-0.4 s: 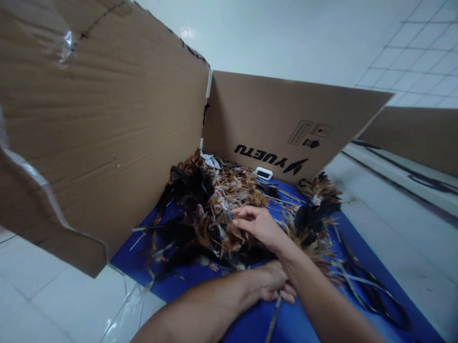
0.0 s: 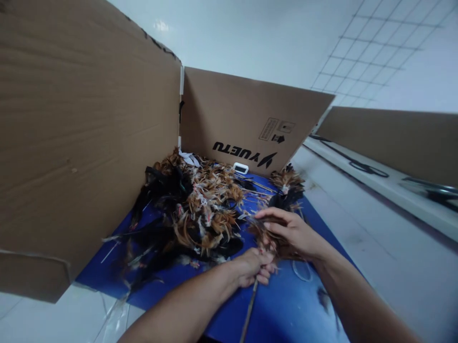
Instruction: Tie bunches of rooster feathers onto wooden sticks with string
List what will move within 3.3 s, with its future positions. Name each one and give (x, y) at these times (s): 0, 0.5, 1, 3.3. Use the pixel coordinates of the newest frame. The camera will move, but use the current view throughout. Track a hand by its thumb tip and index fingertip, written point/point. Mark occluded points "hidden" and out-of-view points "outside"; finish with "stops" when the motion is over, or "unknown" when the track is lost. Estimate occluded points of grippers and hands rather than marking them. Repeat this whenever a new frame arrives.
small tuft of brown feathers: (256, 223) (287, 236) (275, 238) hidden
left hand: (281, 257)/(270, 260) (284, 257)/(271, 262) (287, 259)/(282, 264) (276, 258)/(272, 268)
right hand: (264, 225)/(254, 216) (284, 232)/(280, 226) (270, 239)/(273, 242) (232, 228)/(231, 232)

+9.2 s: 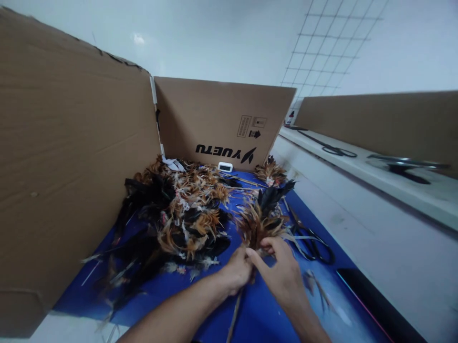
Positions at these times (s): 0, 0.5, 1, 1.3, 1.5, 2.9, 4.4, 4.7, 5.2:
wooden stick with brown and black feather bunch: (258, 229) (256, 226) (252, 224) (247, 218) (246, 217) (245, 217) (251, 224) (251, 224) (255, 225)
white string: (302, 242) (302, 242) (302, 242) (302, 242) (298, 247) (279, 279) (257, 266) (257, 266) (281, 279)
left hand: (262, 249)/(264, 258) (258, 251)/(259, 251) (256, 242)/(254, 244) (253, 235)/(248, 239) (253, 234)/(247, 239) (252, 233)/(246, 241) (258, 243)/(251, 250) stops
right hand: (252, 249)/(261, 247) (250, 245)/(257, 248) (287, 249)/(288, 248) (313, 249)/(303, 243) (307, 240)/(299, 235) (275, 254)/(267, 258) (254, 248)/(256, 250) (255, 248)/(256, 252) (262, 250)/(262, 252)

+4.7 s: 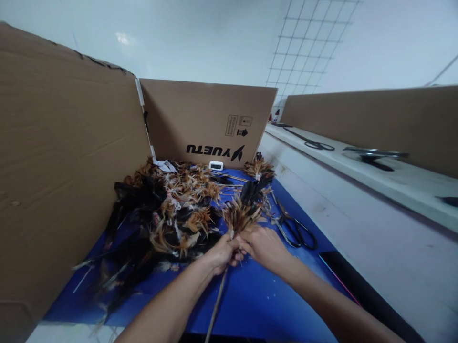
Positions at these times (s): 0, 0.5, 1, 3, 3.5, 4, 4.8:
wooden stick with brown and black feather bunch: (240, 218) (243, 219) (290, 261) (266, 241) (264, 242) (266, 241) (280, 244)
white string: (240, 253) (258, 261) hidden (257, 262) (254, 263) (257, 262) (263, 264)
left hand: (247, 237)/(243, 245) (247, 237)/(242, 243) (280, 287)/(275, 275) (267, 257)/(257, 263) (269, 259)/(257, 265) (268, 261)/(259, 262) (264, 275)/(256, 252)
right hand: (243, 240)/(245, 244) (250, 241)/(250, 244) (299, 247)/(299, 255) (274, 278)/(262, 268) (269, 276)/(262, 276) (274, 264)/(264, 272) (273, 267)/(263, 264)

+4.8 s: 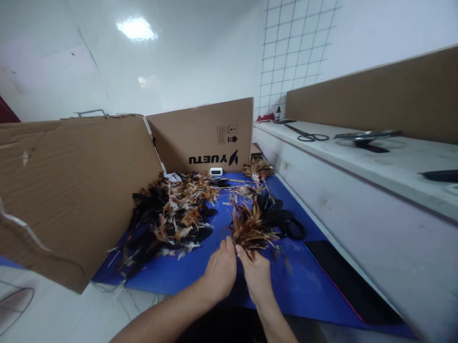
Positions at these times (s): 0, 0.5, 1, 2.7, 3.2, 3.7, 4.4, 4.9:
wooden stick with brown and black feather bunch: (248, 230) (248, 229) (245, 224) (250, 240) (237, 223) (236, 221) (229, 211) (228, 209)
white string: (237, 248) (237, 247) (235, 246) (220, 255) (221, 241) (222, 242) (225, 231) (224, 228)
left hand: (231, 253)/(231, 238) (235, 246)/(237, 238) (233, 243)/(236, 238) (220, 252)/(223, 252) (221, 236)/(221, 242) (222, 237)/(221, 243) (224, 234)/(225, 232) (223, 229)/(223, 223)

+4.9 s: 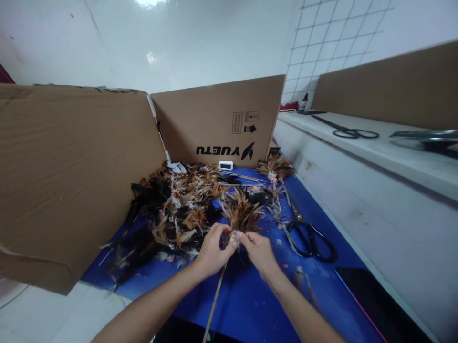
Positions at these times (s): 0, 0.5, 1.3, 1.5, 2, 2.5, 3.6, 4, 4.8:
left hand: (235, 242)/(234, 233) (237, 239)/(235, 238) (232, 238)/(233, 239) (232, 239)/(234, 237) (233, 238)/(236, 240) (235, 240)/(238, 241) (236, 240)/(239, 244) (235, 241)/(234, 241) (234, 244)/(239, 245)
right hand: (239, 233)/(247, 247) (238, 235)/(245, 249) (238, 236)/(243, 248) (238, 236)/(242, 248) (240, 234)/(241, 247) (240, 235)/(240, 247) (241, 245)/(244, 254) (240, 245)/(241, 255) (240, 243)/(238, 252)

